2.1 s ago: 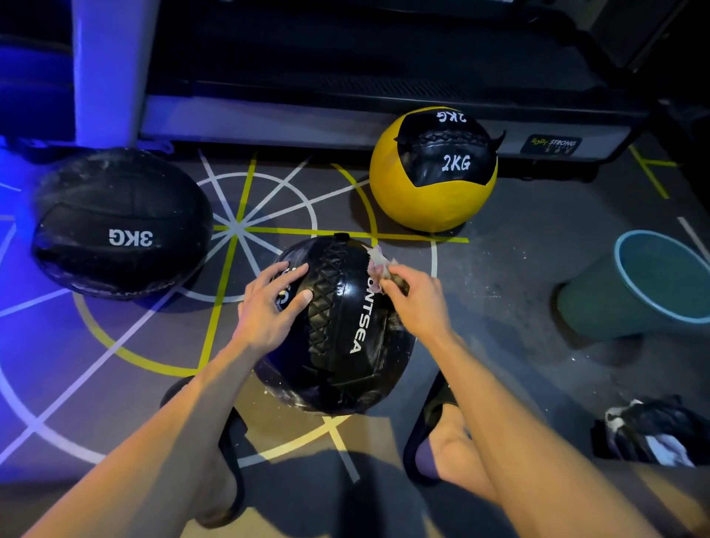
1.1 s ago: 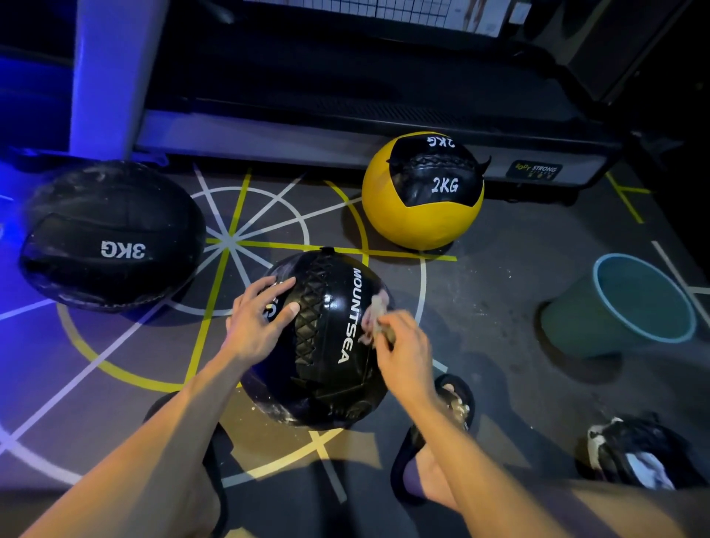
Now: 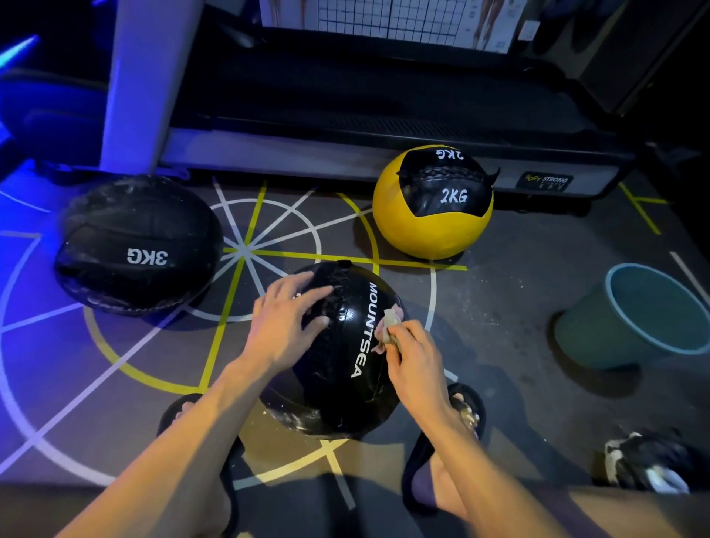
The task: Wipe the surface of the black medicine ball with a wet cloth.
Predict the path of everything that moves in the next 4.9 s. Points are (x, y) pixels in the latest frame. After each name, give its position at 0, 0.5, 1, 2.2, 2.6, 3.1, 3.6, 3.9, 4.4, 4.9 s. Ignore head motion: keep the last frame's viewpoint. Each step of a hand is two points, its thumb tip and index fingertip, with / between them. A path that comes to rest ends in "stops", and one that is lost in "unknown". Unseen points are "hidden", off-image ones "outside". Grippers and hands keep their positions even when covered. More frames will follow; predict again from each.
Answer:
small crumpled wet cloth: (388, 328) (390, 316) (388, 332) (396, 338) (391, 347) (391, 340) (385, 335) (369, 364) (377, 304) (360, 293)
left hand: (328, 317)/(328, 282) (341, 339)/(337, 286) (346, 334)/(341, 282) (345, 332)/(342, 282) (341, 327)/(337, 277) (346, 321)/(342, 272) (339, 327)/(336, 278) (340, 334)/(334, 283) (339, 354)/(332, 301) (343, 359)/(329, 297)
right hand: (391, 346)/(386, 332) (388, 320)/(383, 314) (387, 337)/(385, 334) (393, 325)/(394, 322) (388, 341)/(389, 341) (402, 332)/(402, 324) (393, 330)/(392, 315) (385, 354)/(386, 351) (385, 324)/(381, 290) (374, 315)/(355, 302)

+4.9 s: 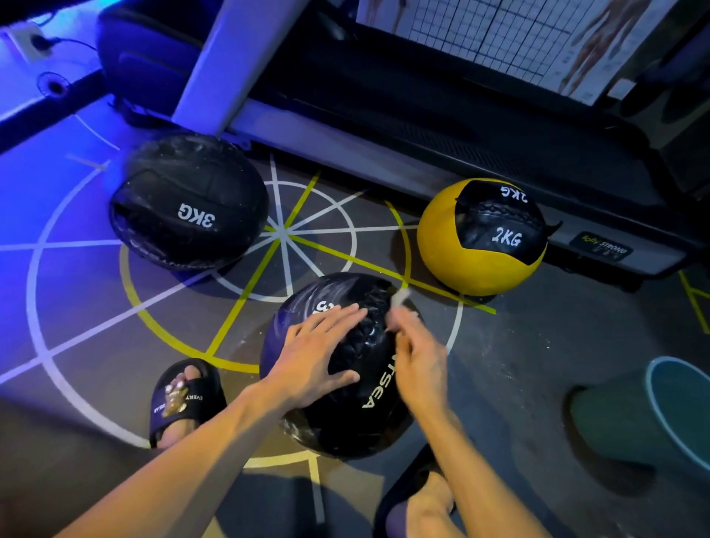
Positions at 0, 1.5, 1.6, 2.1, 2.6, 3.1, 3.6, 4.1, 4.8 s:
black Mountsea 3KG medicine ball: (345, 365) (348, 366) (350, 367) (351, 373) (347, 374) (353, 376) (355, 378) (358, 377) (373, 369)
small crumpled wet cloth: (396, 311) (394, 290) (408, 294) (370, 278) (368, 290) (381, 292) (370, 310) (383, 306) (370, 323)
left hand: (361, 373)/(365, 306) (359, 385)/(360, 320) (363, 387)/(365, 321) (371, 400)/(376, 332) (372, 398)/(379, 334) (371, 406)/(363, 337) (368, 398)/(346, 338) (359, 392)/(346, 333) (344, 382)/(340, 331)
right hand: (404, 337)/(388, 319) (400, 297)/(389, 287) (410, 293)/(401, 288) (368, 288)/(364, 276) (381, 300)/(362, 287) (391, 293)/(373, 284) (370, 329)/(356, 313) (397, 314)/(380, 294) (373, 354)/(357, 321)

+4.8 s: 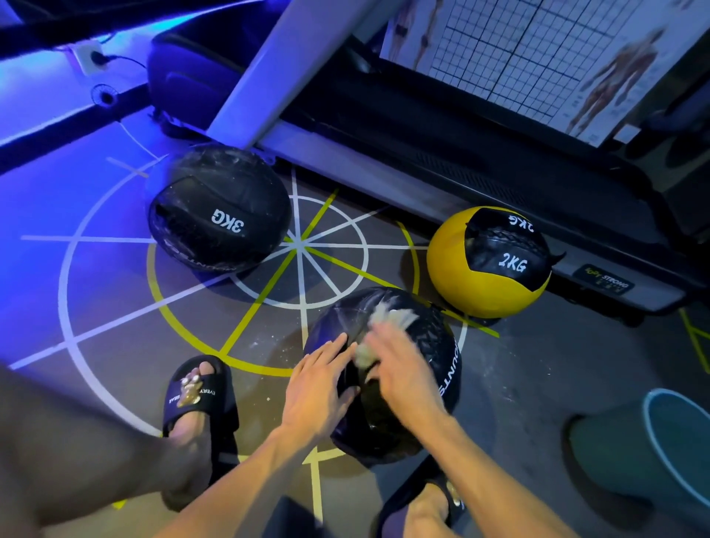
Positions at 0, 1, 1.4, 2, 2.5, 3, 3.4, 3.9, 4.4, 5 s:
black Mountsea 3KG medicine ball: (383, 374) (389, 361) (388, 354) (395, 344) stops
small crumpled wet cloth: (383, 329) (373, 368) (454, 381) (378, 371) (356, 378) (423, 359) (374, 363) (369, 373) (374, 354) (362, 332)
left hand: (355, 384)/(354, 336) (350, 352)/(365, 317) (365, 352)/(368, 303) (374, 343)/(374, 293) (381, 344)/(379, 295) (379, 315)/(380, 296) (371, 304)/(372, 299) (387, 284)/(375, 295) (385, 281)/(383, 299) (388, 274)/(387, 301)
right hand: (384, 358)/(372, 327) (380, 402)/(365, 377) (455, 383)/(460, 362) (380, 378)/(387, 373) (367, 388)/(370, 383) (424, 361)/(437, 351) (368, 400)/(363, 376) (388, 415)/(378, 397) (397, 389)/(380, 368) (375, 365)/(373, 354)

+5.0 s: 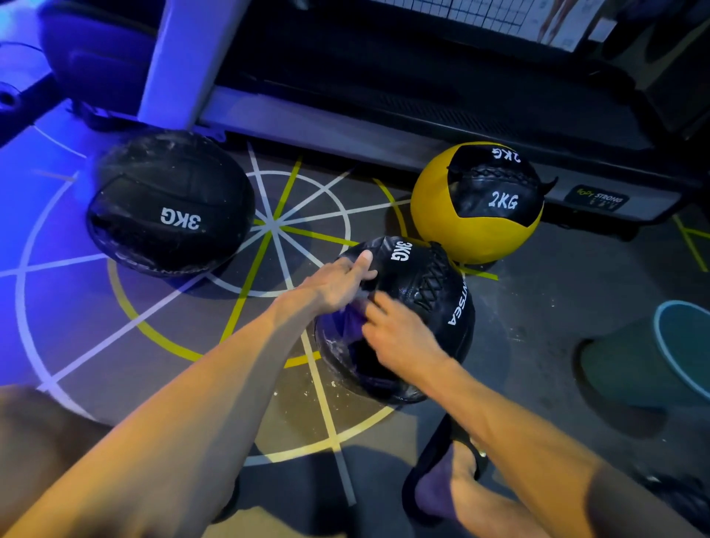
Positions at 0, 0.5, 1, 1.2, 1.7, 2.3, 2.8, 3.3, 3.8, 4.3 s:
black Mountsea 3KG medicine ball: (395, 318) (395, 318) (396, 321) (395, 324) (394, 333) (396, 368) (396, 365) (382, 359) (377, 366) (382, 372)
small crumpled wet cloth: (355, 313) (351, 354) (380, 346) (386, 304) (362, 315) (448, 296) (457, 296) (416, 292) (411, 303) (413, 293)
left hand: (370, 245)/(376, 273) (366, 250)/(373, 273) (360, 258)/(372, 277) (356, 262)/(370, 281) (345, 281)/(357, 300) (404, 395)/(406, 355) (429, 437)/(395, 372) (389, 416)/(364, 360) (342, 402)/(349, 344) (339, 405)/(359, 351)
right hand: (375, 345)/(371, 334) (375, 389)/(375, 379) (383, 385)/(373, 363) (407, 303)/(397, 290) (388, 332)/(367, 316) (465, 287)/(454, 287) (461, 286)/(457, 271) (431, 279)/(426, 271) (419, 310)/(414, 308) (419, 298)/(407, 297)

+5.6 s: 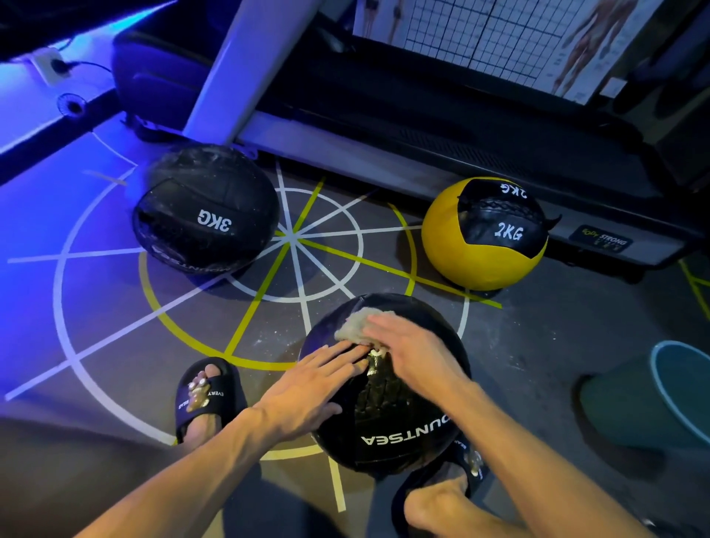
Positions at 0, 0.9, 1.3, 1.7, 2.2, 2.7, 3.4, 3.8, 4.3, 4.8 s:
black Mountsea 3KG medicine ball: (386, 384) (390, 387) (386, 391) (394, 393) (390, 388) (385, 390) (388, 390) (388, 394) (400, 397) (405, 398)
small crumpled wet cloth: (359, 326) (413, 309) (433, 327) (387, 329) (363, 337) (353, 325) (343, 346) (336, 350) (478, 393) (479, 366)
left hand: (343, 409)/(368, 359) (351, 407)/(383, 366) (358, 365)/(366, 337) (390, 394)/(349, 328) (390, 392)/(340, 326) (395, 395)/(331, 329) (395, 396)/(326, 326) (391, 394)/(330, 328) (398, 398)/(343, 326) (423, 409)/(391, 334)
right hand: (390, 339)/(362, 320) (436, 324)/(415, 310) (442, 353)/(431, 334) (399, 360)/(385, 334) (377, 358)/(353, 352) (381, 332)/(356, 332) (366, 353)/(346, 356) (352, 352)/(331, 342) (485, 415)/(480, 402) (484, 376)/(482, 360)

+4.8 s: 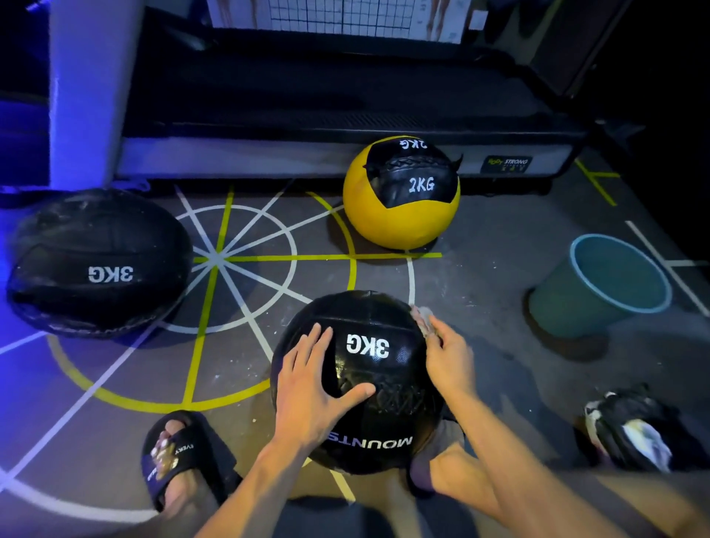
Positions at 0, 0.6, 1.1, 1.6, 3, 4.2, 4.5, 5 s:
black Mountsea 3KG medicine ball: (358, 380) (355, 383) (356, 386) (347, 385) (354, 391) (349, 392) (348, 391) (343, 396)
small crumpled wet cloth: (423, 321) (365, 305) (371, 311) (413, 328) (405, 311) (407, 320) (391, 316) (331, 304)
left hand: (375, 385)/(329, 324) (365, 397)/(321, 337) (350, 405)/(309, 342) (327, 408)/(292, 342) (350, 423)/(320, 358) (355, 423)/(328, 360) (358, 423)/(331, 361) (365, 426)/(337, 364)
right hand: (429, 328)/(424, 314) (380, 321)/(361, 301) (387, 336)/(375, 307) (419, 350)/(418, 325) (416, 316)/(403, 306) (398, 313)/(403, 299) (379, 304)/(379, 304) (332, 301)/(331, 307)

